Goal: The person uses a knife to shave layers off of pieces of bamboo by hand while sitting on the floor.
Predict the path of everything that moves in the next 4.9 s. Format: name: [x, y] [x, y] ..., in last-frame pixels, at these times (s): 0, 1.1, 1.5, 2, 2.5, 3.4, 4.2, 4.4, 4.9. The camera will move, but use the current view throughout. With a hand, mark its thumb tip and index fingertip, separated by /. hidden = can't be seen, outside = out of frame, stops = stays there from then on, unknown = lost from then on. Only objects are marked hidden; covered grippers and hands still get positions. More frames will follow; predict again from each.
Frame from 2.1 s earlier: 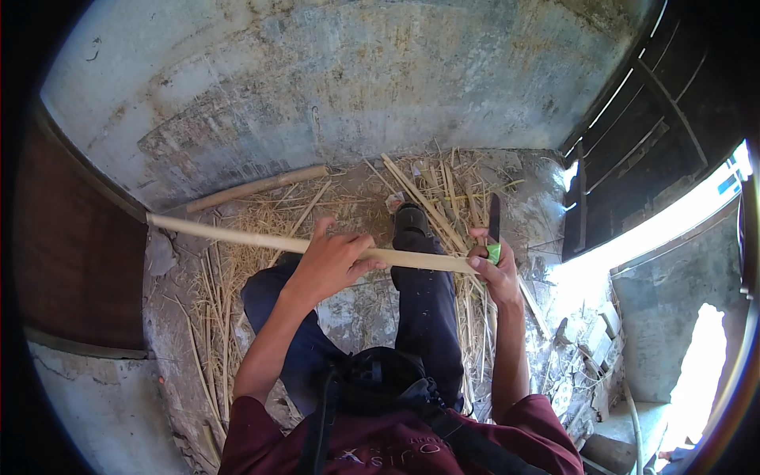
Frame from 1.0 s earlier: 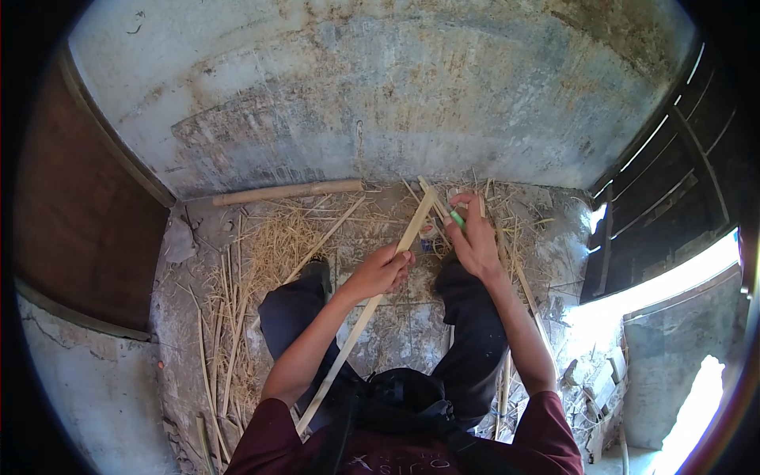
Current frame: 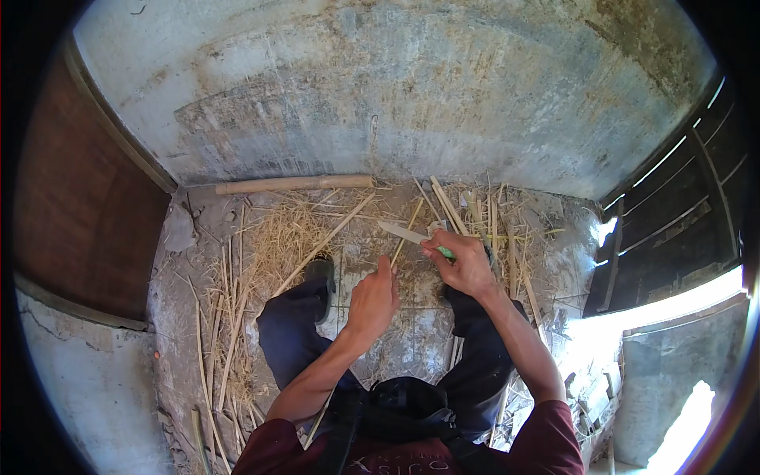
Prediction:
knife with green handle: [422, 241] [423, 247] [428, 247] [422, 243] [428, 246] [444, 245] [439, 238] [440, 234] [439, 246]
left hand: [393, 273]/[385, 271] [394, 268]/[392, 276] [400, 268]/[399, 279] [398, 266]/[395, 280] [401, 268]/[397, 283] [399, 262]/[402, 282] [391, 262]/[407, 289] [393, 262]/[409, 289] [381, 257]/[394, 283]
right hand: [430, 249]/[431, 246] [428, 258]/[433, 255] [431, 260]/[435, 254] [430, 255]/[430, 251] [429, 258]/[434, 253] [443, 247]/[446, 238] [441, 247]/[443, 241] [443, 245]/[446, 238] [447, 256]/[447, 247]

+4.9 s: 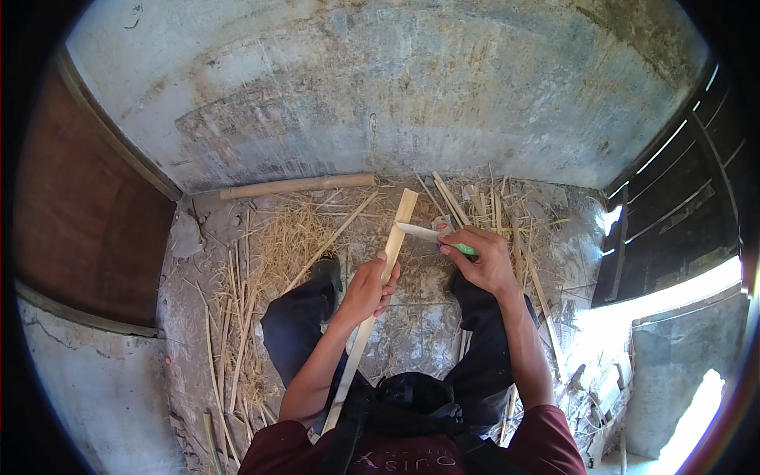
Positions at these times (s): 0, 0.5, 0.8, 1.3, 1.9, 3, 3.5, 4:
knife with green handle: [438, 239] [450, 233] [476, 220] [439, 237] [447, 238] [432, 242] [450, 212] [441, 234]
left hand: [381, 252]/[396, 278] [387, 256]/[398, 285] [390, 261]/[402, 289] [394, 266]/[409, 286] [396, 266]/[411, 289] [403, 273]/[399, 279] [407, 278]/[401, 282] [394, 266]/[405, 293]
right hand: [447, 249]/[446, 240] [458, 242]/[458, 234] [474, 224]/[475, 216] [446, 246]/[451, 240] [452, 246]/[455, 240] [438, 248]/[441, 243] [455, 221]/[458, 219] [445, 240]/[449, 237]

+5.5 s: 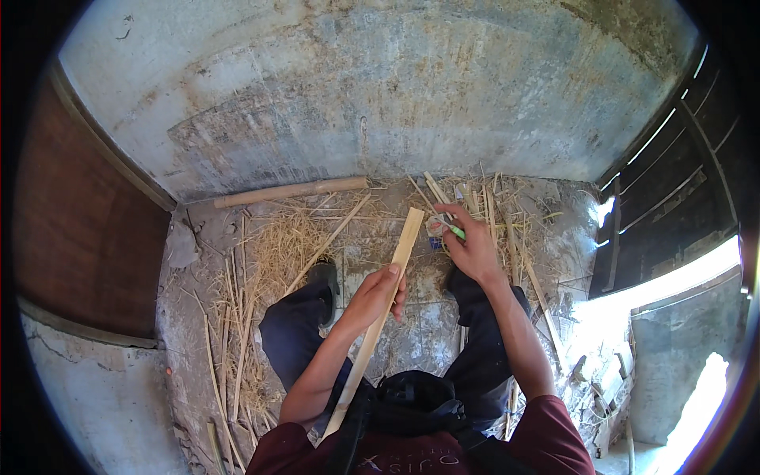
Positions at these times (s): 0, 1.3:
knife with green handle: [444, 222] [436, 235]
right hand: [448, 232]/[444, 216] [436, 238]/[434, 231]

